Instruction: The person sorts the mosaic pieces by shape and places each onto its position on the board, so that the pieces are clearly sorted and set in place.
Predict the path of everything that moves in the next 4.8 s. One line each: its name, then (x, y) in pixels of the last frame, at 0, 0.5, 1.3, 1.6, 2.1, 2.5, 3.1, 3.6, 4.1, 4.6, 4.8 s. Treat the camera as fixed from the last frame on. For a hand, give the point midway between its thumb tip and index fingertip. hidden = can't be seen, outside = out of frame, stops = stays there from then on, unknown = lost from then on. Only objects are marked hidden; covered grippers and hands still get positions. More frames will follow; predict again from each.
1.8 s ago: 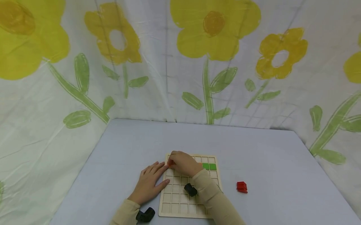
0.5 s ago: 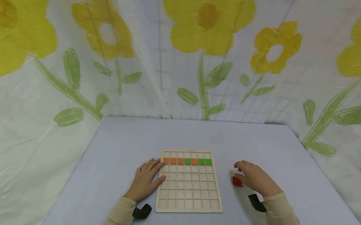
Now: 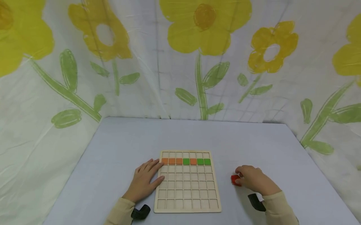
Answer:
red quarter-circle tile: (235, 178) (234, 177) (231, 174) (230, 173) (226, 170) (216, 172) (210, 169) (211, 170) (210, 168) stops
right hand: (234, 180) (233, 181) (231, 178) (230, 177) (226, 172) (215, 174) (208, 172) (206, 171) stops

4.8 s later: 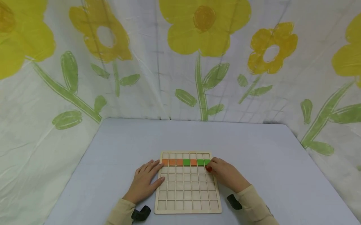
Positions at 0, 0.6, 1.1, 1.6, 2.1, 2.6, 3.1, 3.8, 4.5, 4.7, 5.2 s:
red quarter-circle tile: hidden hidden (234, 180) (234, 178) (229, 169) (221, 169) (211, 168) (201, 172) (202, 170) stops
right hand: (206, 171) (214, 169) (231, 178) (230, 180) (225, 173) (216, 172) (205, 171) (197, 174) (197, 174) (197, 174) (199, 170)

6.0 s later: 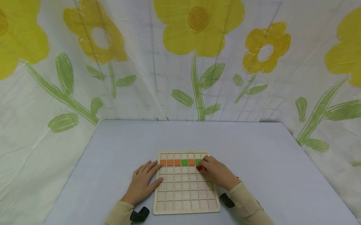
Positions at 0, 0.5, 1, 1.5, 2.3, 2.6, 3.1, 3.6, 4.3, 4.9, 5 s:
red quarter-circle tile: hidden hidden (234, 180) (231, 180) (226, 181) (224, 181) (224, 180) (216, 175) stops
right hand: (197, 170) (217, 172) (230, 184) (230, 183) (223, 182) (222, 182) (219, 182) (213, 177) (214, 176) stops

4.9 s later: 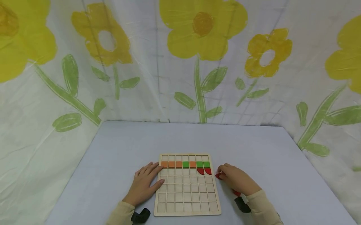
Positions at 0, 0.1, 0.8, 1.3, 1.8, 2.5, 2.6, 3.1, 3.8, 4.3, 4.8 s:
red quarter-circle tile: (218, 176) (218, 176) (210, 169) (193, 171) stops
red quarter-circle tile: hidden hidden hidden hidden hidden hidden (233, 184) (233, 183) (231, 178) (218, 174) (205, 172)
right hand: (216, 177) (216, 177) (207, 173) (192, 175) (191, 173) (210, 169) (218, 170) (229, 186) (229, 180) (216, 177) (203, 177)

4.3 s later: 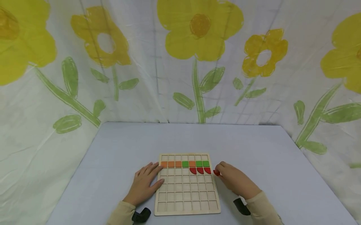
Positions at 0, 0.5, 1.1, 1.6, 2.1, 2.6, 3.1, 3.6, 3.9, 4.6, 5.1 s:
red quarter-circle tile: (217, 173) (204, 171) (191, 169) (186, 170) stops
right hand: (215, 176) (202, 176) (189, 173) (183, 173) (184, 173) (184, 172) (190, 173) (222, 178) (231, 185) (231, 186) (232, 189)

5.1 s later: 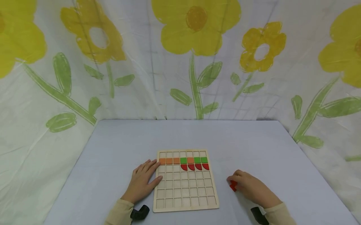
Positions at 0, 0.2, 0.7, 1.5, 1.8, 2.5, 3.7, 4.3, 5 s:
red quarter-circle tile: (233, 184) (232, 183) (228, 176) (184, 165) (179, 168) stops
right hand: (230, 185) (229, 186) (225, 179) (182, 168) (175, 170) (173, 171) (175, 168) (214, 163) (229, 188)

